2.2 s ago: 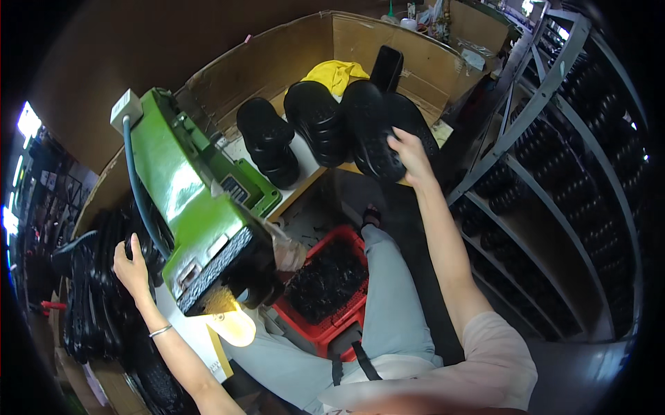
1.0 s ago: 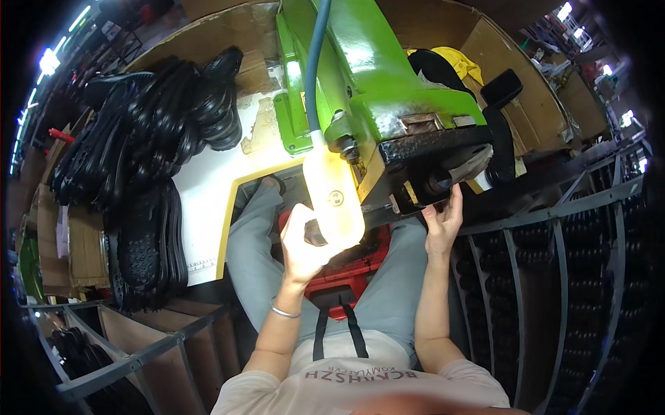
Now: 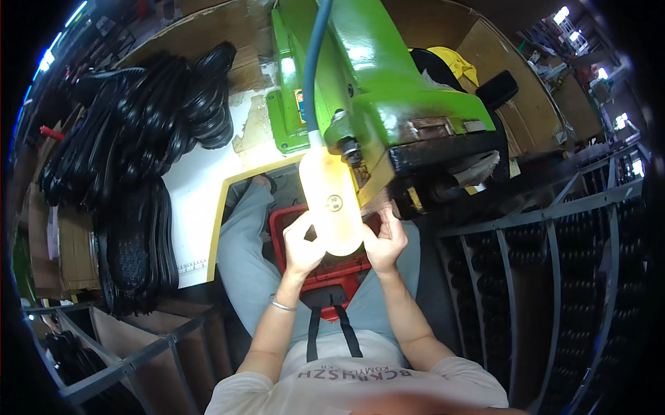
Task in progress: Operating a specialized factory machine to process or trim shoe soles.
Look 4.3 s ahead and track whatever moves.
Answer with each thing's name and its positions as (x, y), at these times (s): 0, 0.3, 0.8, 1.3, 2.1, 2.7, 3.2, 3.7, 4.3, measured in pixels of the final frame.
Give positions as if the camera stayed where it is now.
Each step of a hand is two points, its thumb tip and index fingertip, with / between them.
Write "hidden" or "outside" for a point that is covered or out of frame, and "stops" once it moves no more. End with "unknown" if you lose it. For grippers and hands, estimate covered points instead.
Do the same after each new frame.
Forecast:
black rubber shoe sole: (341, 223) (356, 225) (376, 215) (314, 233) (366, 222) (354, 231) (401, 220) (305, 254) (508, 159)
black rubber shoe sole: (207, 85) (207, 85) (207, 85) (207, 85) (207, 85) (207, 85) (207, 85) (207, 85) (207, 101)
left hand: (329, 229)/(325, 215) (347, 233)/(333, 219) (325, 236)/(311, 216) (256, 251)/(243, 235) (352, 236)/(329, 214) (319, 256)/(303, 229) (340, 233)/(328, 210) (299, 292)/(283, 276) (204, 108)/(200, 89)
right hand: (353, 223)/(371, 204) (365, 228)/(366, 212) (420, 206)/(448, 182) (355, 232)/(373, 207) (396, 216)/(408, 207) (406, 219)/(423, 200) (439, 210)/(465, 199) (337, 248)/(341, 231) (519, 183)/(524, 165)

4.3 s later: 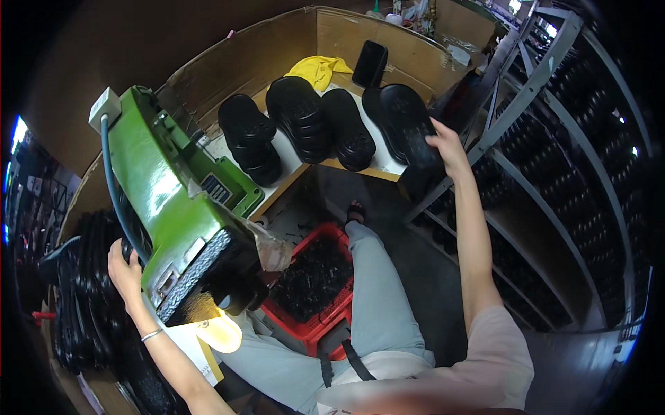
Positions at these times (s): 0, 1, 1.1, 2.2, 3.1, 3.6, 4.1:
black rubber shoe sole: (405, 124) (354, 137) stops
black rubber shoe sole: (131, 247) (284, 280) (284, 284) (307, 278) (271, 295) (276, 298) (252, 312)
left hand: (133, 252)/(121, 239) (264, 326)/(244, 314) (261, 329)/(242, 318) (300, 310)/(281, 304) (261, 320)/(242, 322) (271, 308)/(262, 309) (265, 306)/(253, 305)
right hand: (428, 141)/(424, 119) (317, 254)/(332, 198) (313, 257)/(327, 201) (329, 261)/(352, 194) (291, 281)/(305, 228) (284, 291)/(287, 257) (287, 281)/(301, 234)

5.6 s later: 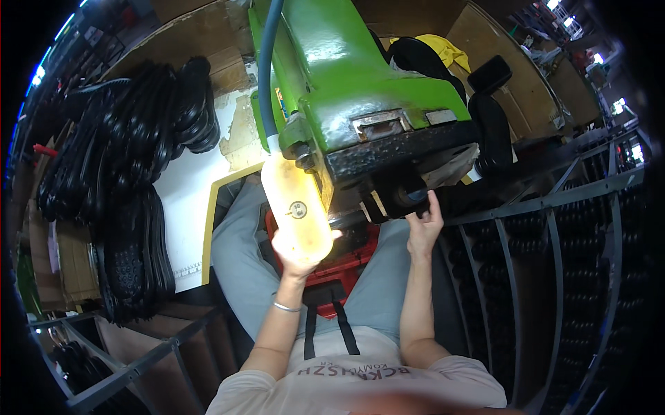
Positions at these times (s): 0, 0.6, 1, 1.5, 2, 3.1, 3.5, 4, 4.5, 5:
black rubber shoe sole: (359, 218) (313, 235) (318, 226) (378, 205) (326, 228) (371, 213) (325, 223) (321, 238) (351, 229) (347, 214)
left hand: (327, 234)/(307, 213) (257, 256)/(242, 249) (285, 238)/(266, 233) (342, 227)/(300, 200) (279, 256)/(227, 233) (340, 234)/(313, 217) (256, 254)/(239, 235) (303, 265)/(270, 243) (359, 254)/(314, 218) (361, 231)/(326, 211)
right hand: (400, 206)/(420, 186) (363, 225)/(386, 196) (348, 227)/(365, 204) (434, 198)/(453, 176) (372, 215)/(389, 187) (405, 201)/(423, 190) (364, 219)/(397, 187) (368, 214)/(376, 188) (359, 213)/(343, 205) (354, 216)/(334, 209)

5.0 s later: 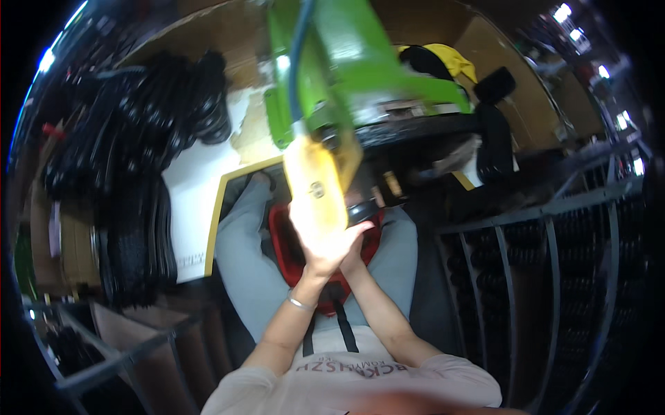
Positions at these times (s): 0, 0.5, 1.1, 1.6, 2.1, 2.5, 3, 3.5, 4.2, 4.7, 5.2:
black rubber shoe sole: (351, 213) (456, 209) (440, 115) hidden hidden hidden hidden hidden (461, 110) (461, 110) hidden
black rubber shoe sole: (210, 89) (210, 89) (210, 89) (193, 103) (293, 262) (375, 207) (313, 224) (326, 219) (346, 217) (381, 206) (357, 213)
left hand: (364, 228)/(332, 207) (424, 278)/(440, 279) (250, 220)/(249, 218) (195, 119)/(193, 119) (229, 276)/(231, 276) (346, 231)/(320, 216) (287, 242)/(257, 230) (314, 231)/(302, 217) (349, 222)/(336, 209) (340, 223)/(325, 211) (322, 231)/(293, 216)
right hand: (357, 216)/(338, 208) (465, 235)/(464, 203) (454, 120)/(457, 109) (474, 161)/(478, 153) (353, 235)/(366, 196) (418, 201)/(448, 170) (360, 211)/(391, 176) (330, 221)/(362, 189) (372, 214)/(381, 199) (416, 197)/(442, 178) (392, 200)/(407, 173)

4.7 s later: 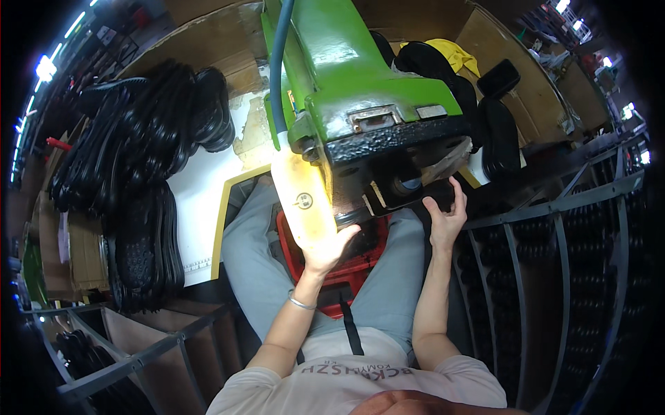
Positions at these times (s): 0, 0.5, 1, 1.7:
black rubber shoe sole: (387, 207) (361, 216) (351, 214) (359, 213)
left hand: (345, 225)/(331, 213) (326, 235)/(298, 219) (357, 220)/(334, 206) (302, 236)/(288, 225)
right hand: (423, 198)/(448, 178) (398, 202)/(413, 174) (377, 204)/(381, 187) (408, 206)/(439, 175)

